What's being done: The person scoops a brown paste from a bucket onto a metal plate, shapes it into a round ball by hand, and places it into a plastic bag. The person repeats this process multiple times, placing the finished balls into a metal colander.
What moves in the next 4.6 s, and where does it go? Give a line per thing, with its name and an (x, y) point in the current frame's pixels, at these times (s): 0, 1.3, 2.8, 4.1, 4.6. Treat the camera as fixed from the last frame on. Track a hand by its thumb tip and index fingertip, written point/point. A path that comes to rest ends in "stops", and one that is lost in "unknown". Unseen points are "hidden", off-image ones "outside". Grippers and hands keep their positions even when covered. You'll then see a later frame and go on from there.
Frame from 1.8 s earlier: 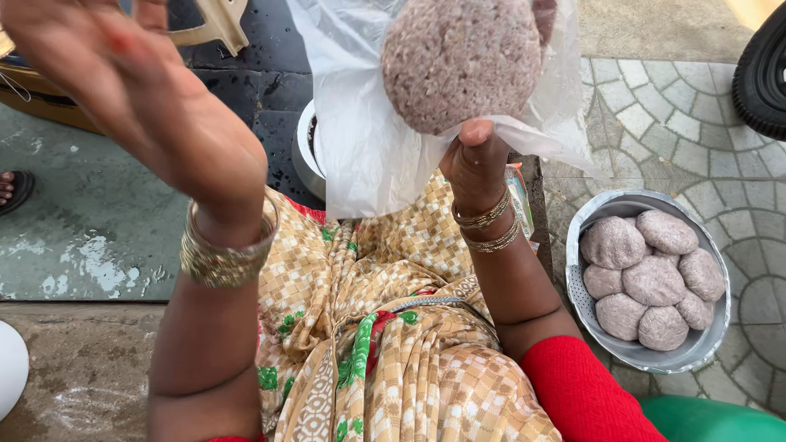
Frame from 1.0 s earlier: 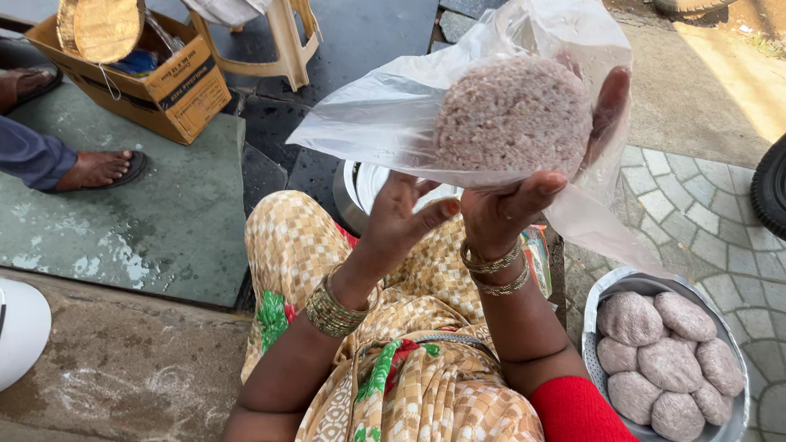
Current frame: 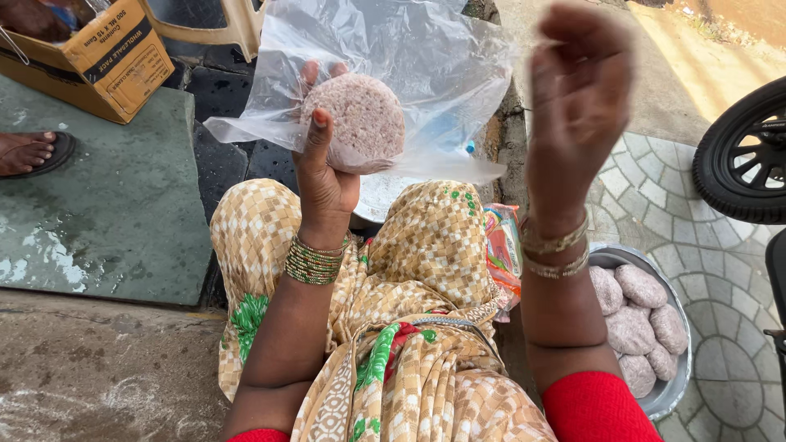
round brown paste ball: (352, 122) (382, 175) (432, 137) (410, 208) (418, 213)
clear plastic bag: (375, 92) (413, 168) (454, 116) (420, 186) (437, 197)
left hand: (322, 121)/(311, 66) (355, 159)/(371, 123) (390, 157)/(378, 62) (415, 190)/(404, 162) (421, 210)/(406, 174)
right hand: (518, 52)/(542, 21) (386, 94)/(370, 13) (478, 187)/(516, 94) (436, 183)/(429, 162) (448, 187)/(446, 183)

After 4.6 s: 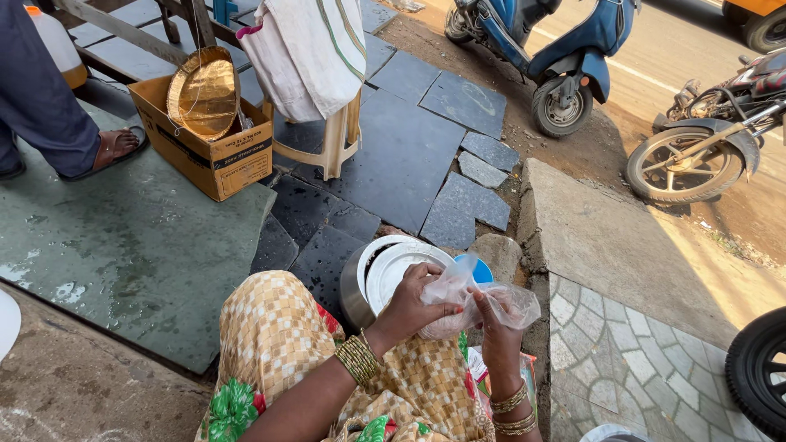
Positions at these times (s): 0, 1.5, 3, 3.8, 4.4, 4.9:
round brown paste ball: (447, 312) (484, 312) (452, 309) (476, 295) (474, 263) (609, 376)
clear plastic bag: (467, 301) (477, 307) (452, 307) (476, 292) (474, 263) (609, 378)
left hand: (451, 309)/(442, 274) (427, 274)/(465, 252) (379, 300)/(415, 218) (398, 259)/(446, 200) (404, 245)/(434, 205) (539, 289)/(541, 308)
right hand: (478, 294)/(476, 291) (489, 355)/(481, 280) (459, 370)/(474, 277) (485, 324)/(495, 253) (441, 307)/(480, 234) (598, 400)/(573, 371)

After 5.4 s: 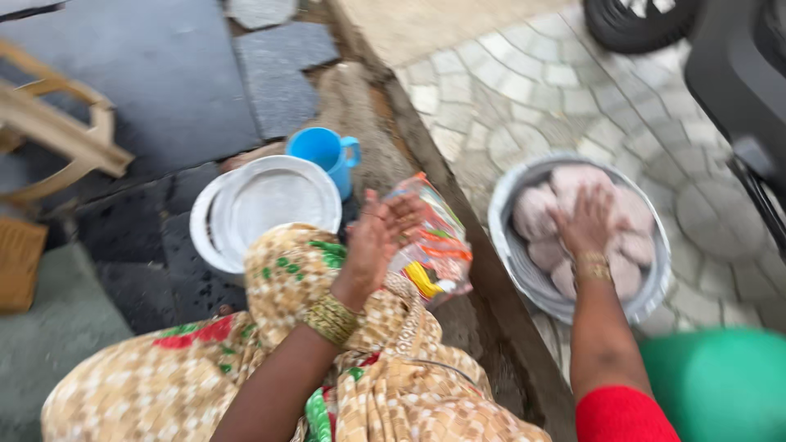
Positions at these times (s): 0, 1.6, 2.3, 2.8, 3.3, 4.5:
round brown paste ball: (582, 196) (560, 201) stops
clear plastic bag: (582, 196) (560, 201) stops
round metal plate: (275, 206) (258, 103) (241, 171) (281, 182) (283, 177) (255, 108)
left hand: (365, 195)/(411, 196) (218, 127)/(208, 124) (190, 171)/(199, 175) (221, 191)/(232, 190) (233, 177)/(240, 182) (232, 122)/(230, 122)

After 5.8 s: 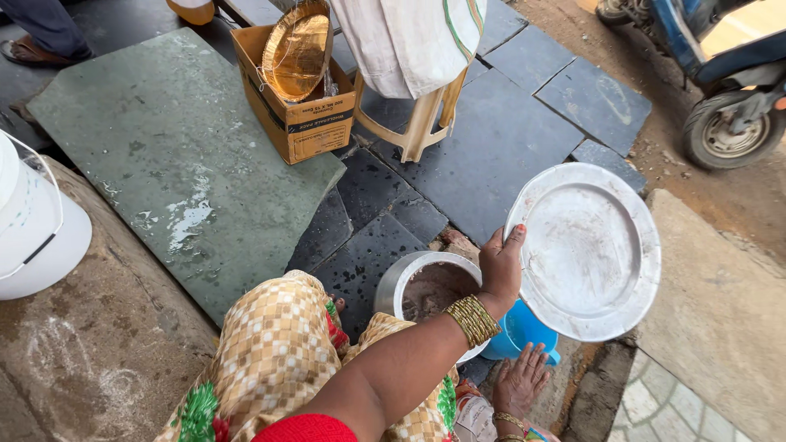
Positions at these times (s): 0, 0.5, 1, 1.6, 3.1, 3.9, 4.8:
round metal plate: (582, 250) (576, 261) (462, 246) (393, 220) (397, 213) (403, 211) (432, 246)
lump of brown paste: hidden hidden hidden hidden (411, 327) (440, 316) (449, 229)
left hand: (518, 227)/(525, 227) (497, 215)/(509, 209) (394, 188)/(403, 186) (376, 251)/(381, 252) (404, 251)/(411, 258) (400, 251)/(412, 256) (392, 256)/(385, 239)
right hand: (504, 356)/(530, 340) (645, 319)/(614, 304) (561, 298)/(554, 297) (412, 311)/(416, 309) (425, 302)/(426, 301) (439, 307)/(429, 300) (491, 237)/(491, 236)

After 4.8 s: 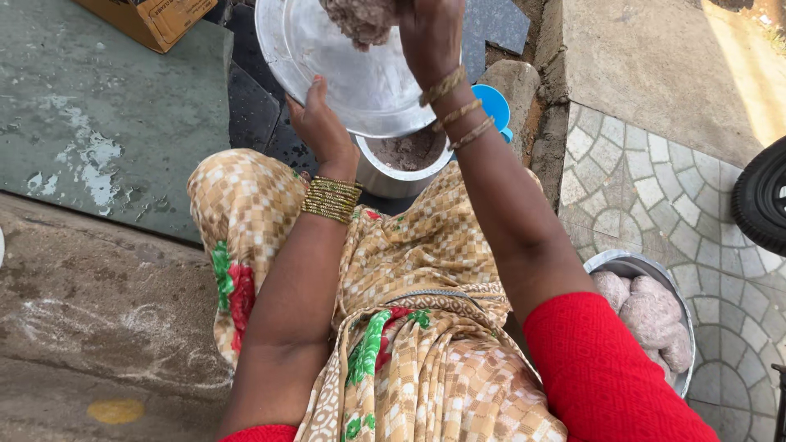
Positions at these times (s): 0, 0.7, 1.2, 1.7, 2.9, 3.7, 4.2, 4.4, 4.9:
round metal plate: (352, 52) (354, 65) (329, 41) (360, 0) (440, 103) (455, 137) (468, 143) (461, 137) (459, 138)
lump of brown paste: (362, 17) (352, 59) (340, 42) (357, 9) (441, 107) (428, 172) (448, 150) (480, 130) (503, 134)
left hand: (316, 83)/(298, 70) (311, 96)/(296, 91) (291, 68)/(277, 59) (303, 60)/(286, 47) (374, 103)/(373, 84) (395, 124)/(398, 112) (405, 121)/(406, 105) (402, 123)/(406, 110) (399, 123)/(400, 106)

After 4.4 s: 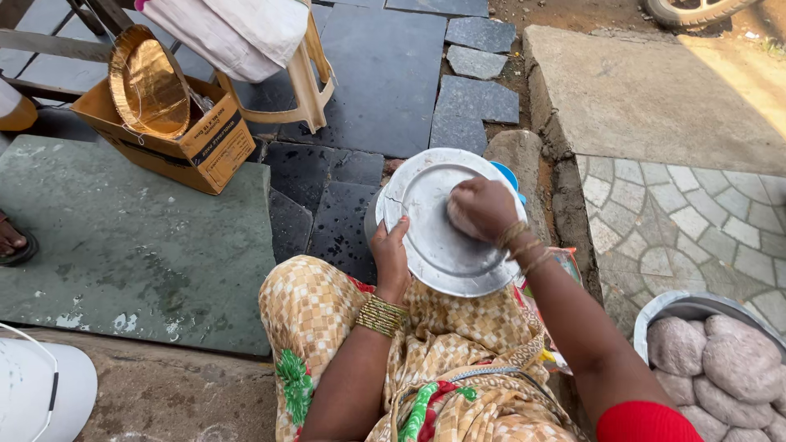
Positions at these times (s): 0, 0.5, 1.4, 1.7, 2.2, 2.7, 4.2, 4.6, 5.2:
round metal plate: (453, 222) (453, 224) (436, 207) (428, 208) (432, 216) (446, 222) stops
lump of brown paste: (468, 214) (488, 213) (446, 195) (460, 225) (458, 238) (458, 208) (441, 241) (437, 222) (441, 235)
left hand: (401, 222)/(404, 211) (399, 222)/(398, 210) (379, 206)/(383, 199) (376, 205)/(378, 197) (381, 213)/(381, 205) (397, 214)/(398, 206) stops
right hand: (452, 193)/(452, 197) (472, 177)/(471, 192) (434, 173)/(434, 168) (480, 188)/(483, 153) (491, 187)/(491, 177) (445, 187)/(439, 183) (448, 252)/(441, 230) (479, 214)/(466, 194) (441, 250)/(438, 222)

